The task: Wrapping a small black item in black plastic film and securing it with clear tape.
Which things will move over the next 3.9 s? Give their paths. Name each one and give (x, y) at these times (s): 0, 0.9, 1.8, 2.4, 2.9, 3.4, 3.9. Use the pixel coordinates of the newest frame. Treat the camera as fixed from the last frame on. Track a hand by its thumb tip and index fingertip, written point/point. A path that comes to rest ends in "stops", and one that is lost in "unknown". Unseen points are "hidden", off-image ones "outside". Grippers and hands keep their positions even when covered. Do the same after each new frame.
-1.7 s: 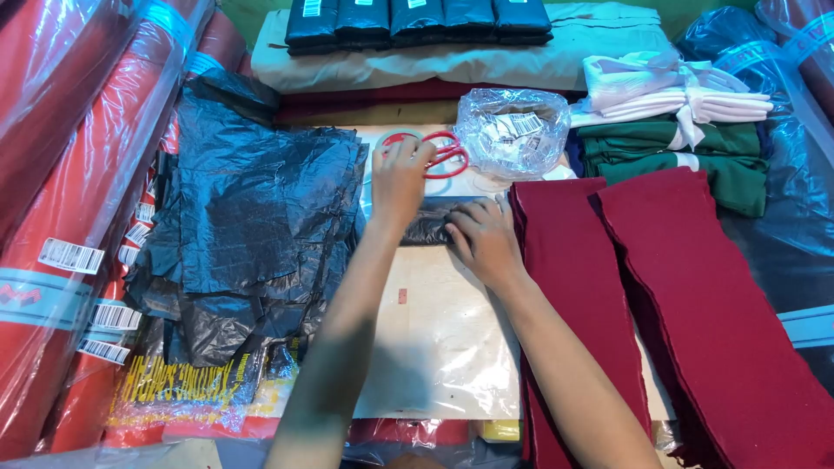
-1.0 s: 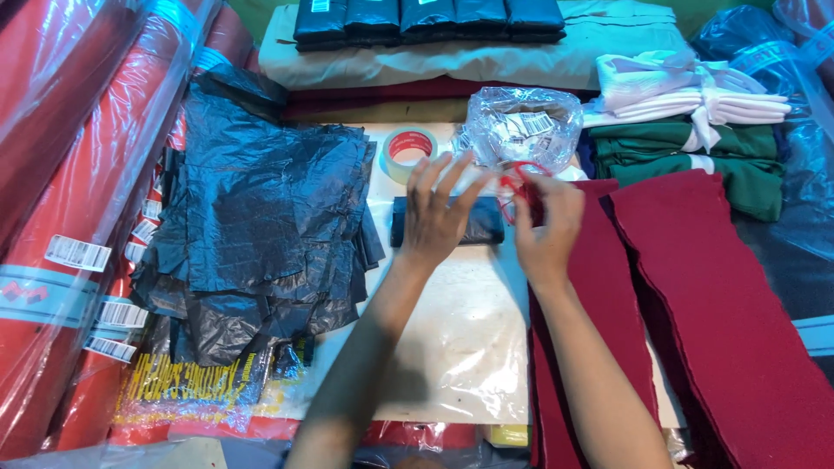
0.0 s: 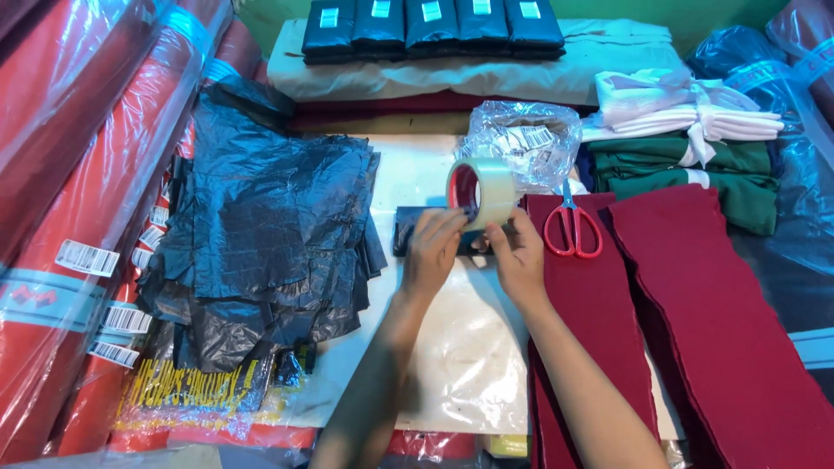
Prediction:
roll of clear tape: (481, 191) (463, 200) (471, 206) (471, 206) (479, 204) (480, 209) (476, 214)
left hand: (460, 226)/(469, 216) (462, 236)/(463, 221) (471, 244)/(470, 237) (469, 244)/(469, 237) (470, 243)/(475, 235) (447, 225)/(445, 213) (443, 225)/(444, 225)
right hand: (491, 225)/(488, 211) (482, 225)/(479, 211) (489, 232)/(485, 231) (490, 229)/(484, 230) (481, 236)/(511, 183) (464, 236)/(511, 191) (464, 237)/(507, 193)

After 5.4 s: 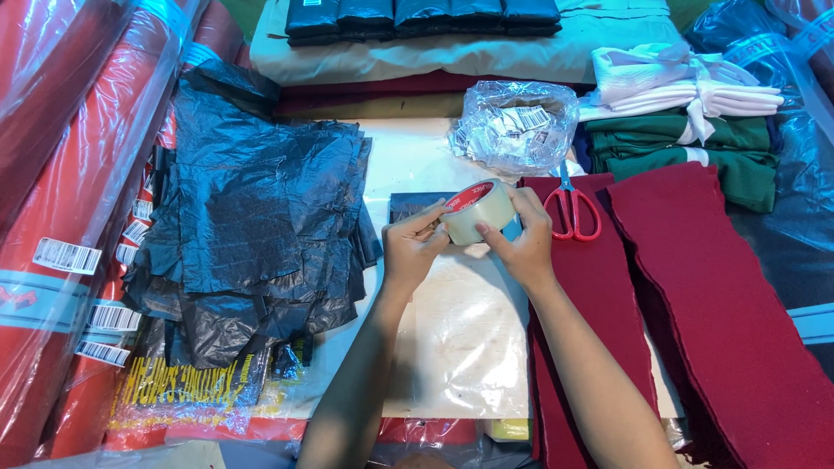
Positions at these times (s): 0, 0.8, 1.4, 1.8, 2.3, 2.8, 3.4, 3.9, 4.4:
roll of clear tape: (478, 211) (483, 209) (481, 209) (496, 199) (483, 200) (483, 202) (490, 202) (501, 205) (501, 199)
left hand: (446, 225)/(450, 205) (455, 228)/(453, 198) (451, 229)/(451, 200) (457, 217)/(454, 198) (446, 215)/(450, 211) (441, 216)/(445, 220) (451, 215)/(451, 209) (455, 223)/(460, 225) (448, 218)/(454, 221)
right hand: (476, 218)/(492, 185) (481, 217)/(500, 180) (480, 220)/(499, 182) (495, 212)/(525, 175) (468, 224)/(518, 174) (475, 220)/(515, 173) (481, 221)/(524, 173) (513, 205)/(514, 186) (540, 186)/(516, 193)

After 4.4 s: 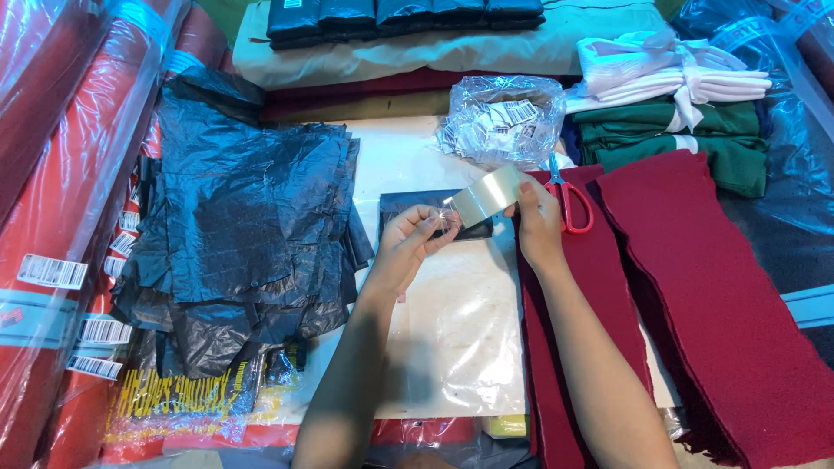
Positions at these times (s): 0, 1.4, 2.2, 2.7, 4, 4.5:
red-handled scissors: (562, 197) (552, 194) (494, 234) (459, 241) (449, 237) (450, 231)
roll of clear tape: (489, 195) (432, 167) (419, 159) (430, 160) (444, 172) (412, 161)
left hand: (435, 217)/(441, 219) (383, 201)/(391, 200) (371, 192)/(377, 197) (380, 193)/(387, 196) (390, 201)/(399, 200) (391, 194)/(396, 198)
right hand: (527, 181)/(505, 188) (548, 208)/(566, 193) (530, 240)/(461, 227) (471, 231)/(432, 253) (452, 226)/(441, 251) (445, 222)/(443, 243)

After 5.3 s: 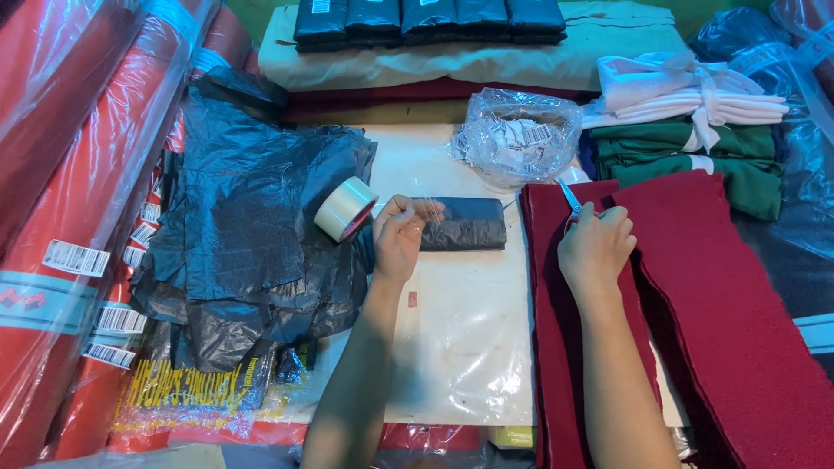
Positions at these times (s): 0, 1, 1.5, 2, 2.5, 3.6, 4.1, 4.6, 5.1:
roll of clear tape: (347, 210) (344, 240) (329, 207) (434, 155) stops
cut strip of clear tape: (425, 210) (433, 212) (438, 214) (434, 213) (436, 214) (505, 198) (478, 204) (459, 204) (457, 203)
left hand: (408, 209)/(416, 217) (420, 210)/(419, 218) (421, 209)/(424, 213) (421, 209)/(421, 216) (423, 209)/(424, 214) (443, 213)/(441, 212) stops
right hand: (578, 228)/(589, 209) (366, 279)/(350, 259) (342, 224)/(330, 210) (446, 166)/(438, 161) (445, 208)/(438, 207) (523, 178)/(524, 177) (497, 186)/(493, 192) (482, 191)/(472, 197) (477, 192)/(469, 191)

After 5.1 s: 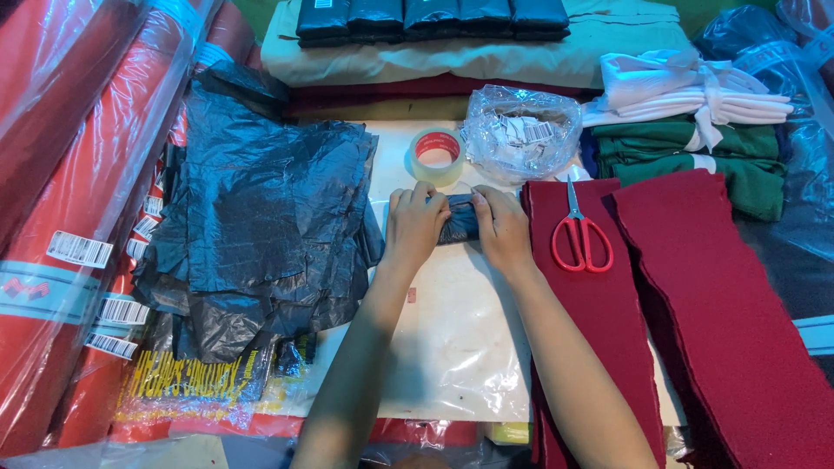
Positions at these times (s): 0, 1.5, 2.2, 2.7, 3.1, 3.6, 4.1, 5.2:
left hand: (449, 210)/(440, 211) (443, 220)/(434, 208) (434, 211)/(434, 207) (431, 205)/(435, 204) (439, 216)/(435, 205) (440, 216)/(436, 205) (441, 216)/(435, 199) (440, 208)/(436, 191)
right hand: (478, 192)/(471, 190) (457, 209)/(484, 219) (461, 212)/(485, 221) (459, 217)/(484, 221) (462, 218)/(483, 221) (469, 204)/(478, 201) (471, 213)/(483, 199) (465, 188)/(454, 199)

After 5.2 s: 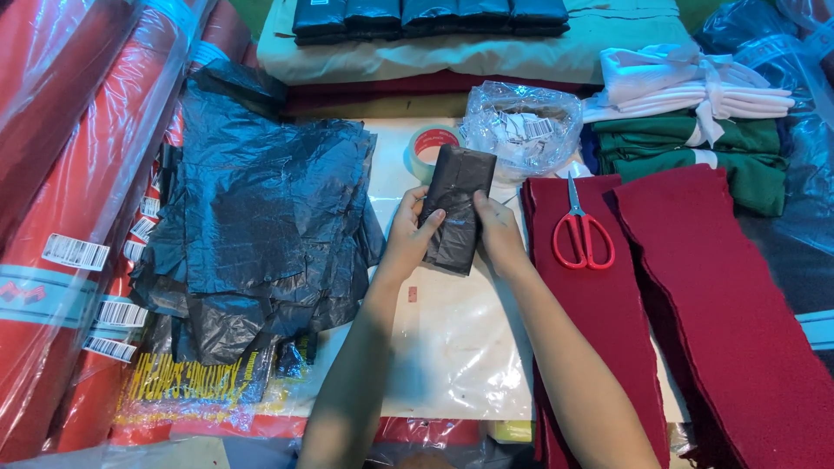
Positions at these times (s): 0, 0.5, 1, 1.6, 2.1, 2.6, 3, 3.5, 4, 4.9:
small black plastic-wrapped package: (455, 210) (456, 211) (448, 221) (442, 225) (447, 227) (430, 216) (414, 207) (463, 202) (459, 205) (451, 210)
left hand: (441, 207)/(436, 189) (442, 210)/(437, 191) (447, 207)/(436, 188) (440, 203)/(430, 197) (442, 206)/(434, 202) (404, 186)/(405, 190) (385, 182)/(394, 184) (407, 189)/(416, 181) (399, 191)/(411, 199) (423, 203)/(415, 181)
right hand: (466, 186)/(454, 197) (455, 214)/(456, 199) (449, 232)/(448, 212) (440, 226)/(436, 218) (455, 213)/(443, 218) (458, 211)/(440, 202) (453, 238)/(442, 205) (504, 183)/(502, 184) (515, 178)/(505, 202) (440, 228)/(465, 195)

